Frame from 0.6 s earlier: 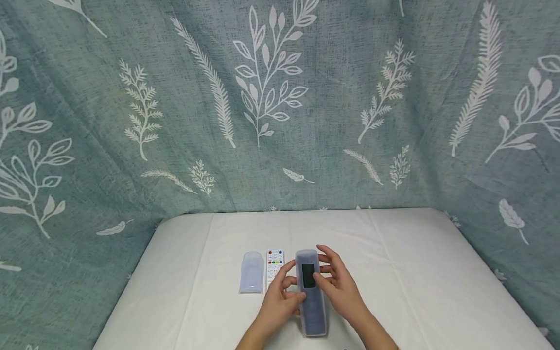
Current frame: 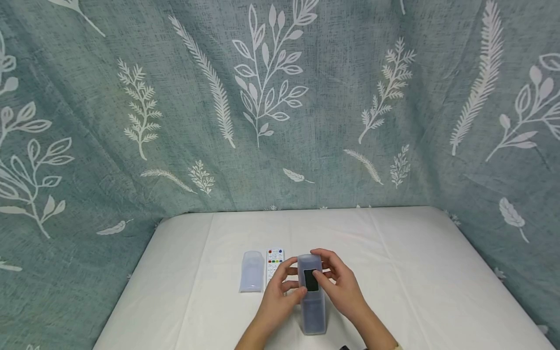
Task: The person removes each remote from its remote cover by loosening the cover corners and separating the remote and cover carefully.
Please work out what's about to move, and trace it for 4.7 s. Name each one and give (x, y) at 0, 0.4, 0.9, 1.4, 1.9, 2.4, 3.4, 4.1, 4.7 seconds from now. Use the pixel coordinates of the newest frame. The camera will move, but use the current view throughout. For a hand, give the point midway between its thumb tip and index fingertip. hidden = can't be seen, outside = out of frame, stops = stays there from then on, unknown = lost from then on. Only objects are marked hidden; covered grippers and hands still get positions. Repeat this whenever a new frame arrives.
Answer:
left hand: (309, 269) (314, 259) (317, 260) (318, 264) (319, 266) (320, 269) stops
right hand: (317, 258) (318, 260) (320, 261) (321, 264) (323, 263) (326, 263) (325, 260) (326, 260) (324, 268)

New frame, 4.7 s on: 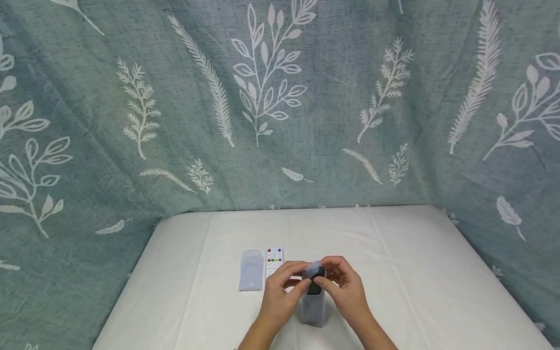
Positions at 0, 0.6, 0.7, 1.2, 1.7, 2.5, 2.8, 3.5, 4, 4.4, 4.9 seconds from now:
left hand: (317, 269) (316, 266) (317, 267) (313, 266) (311, 263) (308, 261) (308, 261) (313, 266) (313, 270) (315, 275) (315, 281)
right hand: (323, 266) (321, 266) (322, 267) (323, 270) (323, 271) (322, 270) (322, 270) (324, 270) (323, 269) (320, 273) (321, 279)

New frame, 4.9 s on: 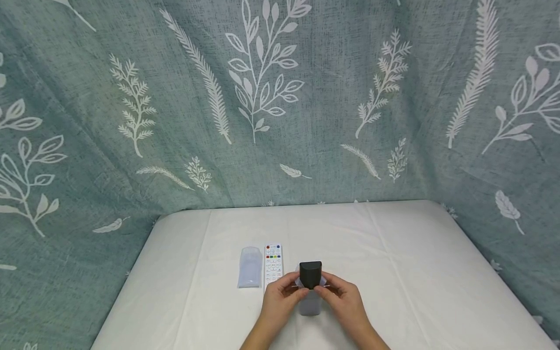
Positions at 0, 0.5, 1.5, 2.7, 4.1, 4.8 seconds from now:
black remote control: (311, 286) (310, 286) (310, 287) (310, 286) (314, 281) (311, 274)
translucent silicone remote cover: (310, 297) (310, 298) (311, 299) (311, 298) (310, 292) (292, 269)
left hand: (313, 277) (314, 283) (317, 288) (316, 293) (315, 289) (298, 273)
right hand: (320, 275) (320, 279) (320, 288) (319, 293) (320, 283) (328, 264)

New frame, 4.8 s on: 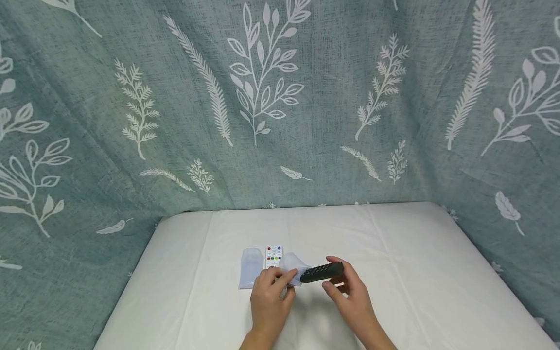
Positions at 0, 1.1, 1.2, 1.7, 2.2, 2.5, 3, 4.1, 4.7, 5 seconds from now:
translucent silicone remote cover: (293, 269) (297, 272) (298, 272) (302, 275) (303, 279) (303, 280) (301, 282) stops
right hand: (329, 265) (333, 268) (335, 267) (339, 268) (339, 270) (339, 271) (337, 271) (340, 269) stops

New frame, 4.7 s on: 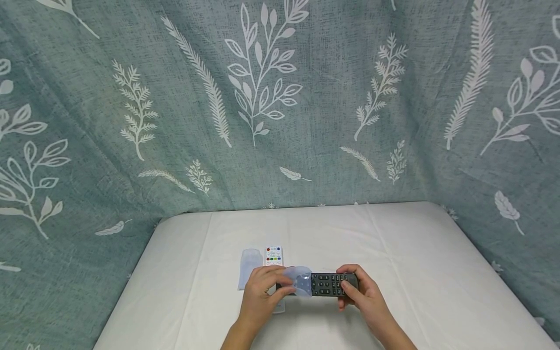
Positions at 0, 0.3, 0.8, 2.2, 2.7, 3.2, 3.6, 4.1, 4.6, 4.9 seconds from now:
black remote control: (318, 284) (318, 284) (320, 286) (324, 284) (326, 283) (329, 284) (331, 285) (333, 285) stops
right hand: (342, 271) (343, 271) (344, 272) (348, 271) (349, 270) (353, 270) (354, 271) (357, 272) stops

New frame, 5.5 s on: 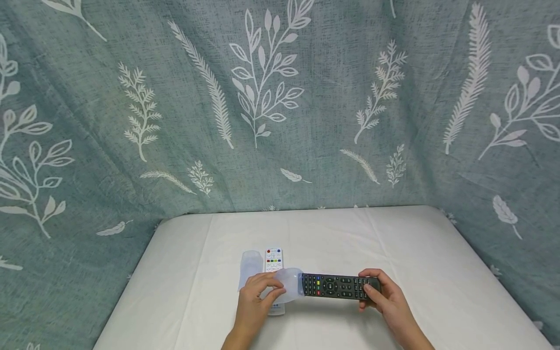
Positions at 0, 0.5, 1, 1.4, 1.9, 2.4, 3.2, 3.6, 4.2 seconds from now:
black remote control: (339, 287) (347, 282) (347, 281) (348, 282) (356, 272) (352, 274) (347, 279) stops
translucent silicone remote cover: (288, 284) (280, 284) (283, 288) (291, 289) (298, 292) (311, 289) (308, 288) (309, 285) (313, 281)
left hand: (290, 285) (283, 280) (287, 280) (296, 283) (301, 285) (301, 282) (296, 269) (294, 257) (301, 258)
right hand: (363, 274) (372, 272) (371, 272) (373, 273) (377, 274) (370, 279) (362, 283) stops

